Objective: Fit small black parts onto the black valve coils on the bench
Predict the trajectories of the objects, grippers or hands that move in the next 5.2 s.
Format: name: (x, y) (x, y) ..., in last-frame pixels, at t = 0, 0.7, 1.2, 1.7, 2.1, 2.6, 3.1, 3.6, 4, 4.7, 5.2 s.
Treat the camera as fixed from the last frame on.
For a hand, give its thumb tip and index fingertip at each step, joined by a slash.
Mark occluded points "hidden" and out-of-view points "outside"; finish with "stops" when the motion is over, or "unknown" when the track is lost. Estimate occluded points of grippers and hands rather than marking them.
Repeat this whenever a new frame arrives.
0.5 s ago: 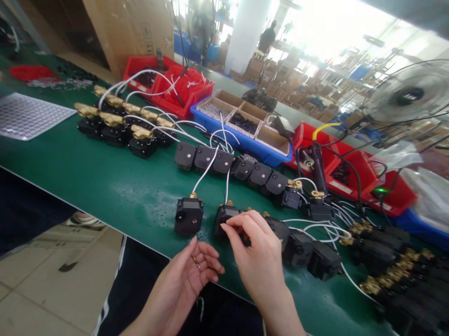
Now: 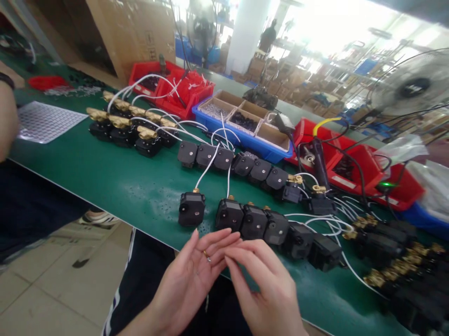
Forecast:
small black part: hidden (257, 259) (254, 224) (248, 220) stops
small black part: hidden hidden hidden hidden (247, 236) (259, 239) (271, 242) (270, 225) stops
left hand: (199, 229)/(229, 231) (216, 238)/(245, 239) (212, 236)/(239, 238) (209, 234)/(237, 237) (209, 231)/(238, 235) unknown
right hand: (233, 254)/(224, 257) (264, 262)/(257, 271) (263, 227)/(258, 236) (256, 220)/(252, 228) (255, 235)/(248, 238) unknown

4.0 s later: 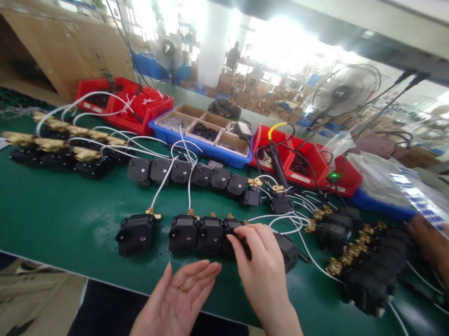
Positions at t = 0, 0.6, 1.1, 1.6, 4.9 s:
small black part: hidden hidden (258, 251) (254, 247) (252, 240)
left hand: (178, 264)/(204, 261) (188, 257)/(221, 256) (208, 259)/(240, 263) (207, 258)/(238, 262) (211, 270)/(225, 307)
right hand: (237, 233)/(234, 237) (199, 313)/(188, 320) (270, 259)/(264, 258) (265, 254)/(261, 251) (352, 242)/(347, 255)

